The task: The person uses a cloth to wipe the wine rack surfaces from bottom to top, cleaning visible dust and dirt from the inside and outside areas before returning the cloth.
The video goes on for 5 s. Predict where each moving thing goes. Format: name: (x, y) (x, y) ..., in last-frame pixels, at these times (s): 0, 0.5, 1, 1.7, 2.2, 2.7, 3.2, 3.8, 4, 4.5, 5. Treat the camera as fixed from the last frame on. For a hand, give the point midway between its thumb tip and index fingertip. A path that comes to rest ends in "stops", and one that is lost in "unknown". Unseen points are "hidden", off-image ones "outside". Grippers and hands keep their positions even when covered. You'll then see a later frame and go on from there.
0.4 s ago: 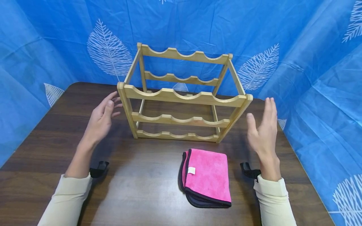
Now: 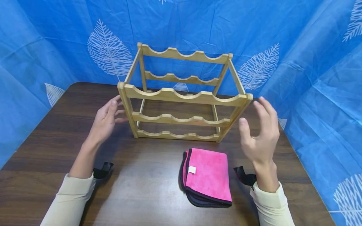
pink cloth with black trim: (206, 177) (206, 177) (206, 177) (206, 179) (204, 180) (197, 182) (199, 137) (223, 105) (222, 103) (218, 104) (214, 104)
left hand: (119, 96) (125, 100) (128, 104) (128, 104) (128, 95) (125, 92) (126, 93) stops
right hand: (251, 110) (212, 131) (199, 166) (194, 177) (192, 180) (192, 179) (203, 135) (227, 101) (225, 101) (223, 100) (220, 103)

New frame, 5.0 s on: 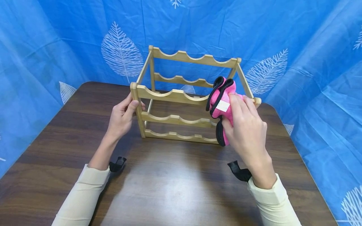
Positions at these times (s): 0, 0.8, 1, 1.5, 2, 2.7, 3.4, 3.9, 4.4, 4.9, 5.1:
pink cloth with black trim: (223, 106) (221, 106) (219, 106) (207, 104) (202, 103) (194, 101) (178, 101) (148, 108) (152, 108) (161, 109) (168, 109)
left hand: (138, 94) (138, 94) (138, 94) (139, 95) (139, 94) (139, 95) (139, 94) (140, 106) (139, 103) (137, 94) (138, 93)
right hand: (229, 105) (224, 106) (221, 103) (211, 105) (201, 106) (191, 107) (177, 104) (147, 114) (151, 112) (163, 110) (170, 110)

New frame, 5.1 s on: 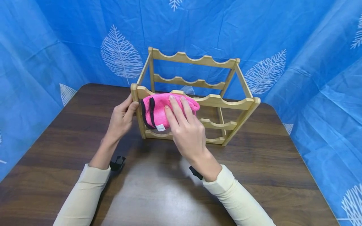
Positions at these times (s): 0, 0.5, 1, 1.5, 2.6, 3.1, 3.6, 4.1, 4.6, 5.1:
pink cloth with black trim: (168, 110) (183, 111) (197, 112) (208, 112) (240, 107) (235, 111) (229, 116) (225, 120) (216, 122) (211, 123)
right hand: (170, 111) (186, 111) (198, 113) (207, 115) (246, 108) (236, 113) (229, 118) (226, 122) (219, 123) (212, 125)

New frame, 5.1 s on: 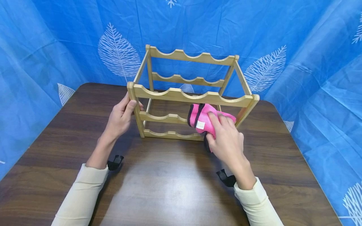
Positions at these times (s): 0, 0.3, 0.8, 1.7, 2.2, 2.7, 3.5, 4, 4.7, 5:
pink cloth with black trim: (209, 121) (208, 122) (206, 122) (198, 124) (170, 127) (156, 124) (155, 125) (162, 125) (168, 125) (173, 126)
right hand: (210, 123) (210, 122) (207, 123) (200, 126) (174, 129) (154, 125) (154, 128) (161, 129) (171, 129) (174, 129)

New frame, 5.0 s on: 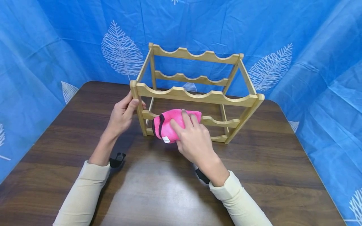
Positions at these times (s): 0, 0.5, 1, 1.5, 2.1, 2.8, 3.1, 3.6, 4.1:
pink cloth with black trim: (176, 125) (178, 125) (188, 125) (196, 124) (204, 124) (214, 123) (214, 122) (182, 121) (165, 127)
right hand: (177, 128) (181, 128) (191, 127) (199, 126) (208, 124) (220, 126) (221, 124) (190, 122) (172, 130)

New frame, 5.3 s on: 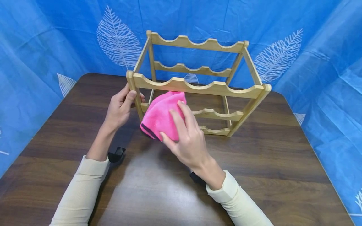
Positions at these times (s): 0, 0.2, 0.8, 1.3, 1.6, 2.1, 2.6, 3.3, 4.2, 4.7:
pink cloth with black trim: (164, 117) (160, 122) (175, 119) (189, 115) (190, 114) (196, 115) (207, 115) (222, 116) (237, 95) (247, 91)
right hand: (166, 122) (158, 129) (174, 122) (191, 117) (193, 116) (201, 118) (211, 120) (228, 119) (243, 104) (249, 96)

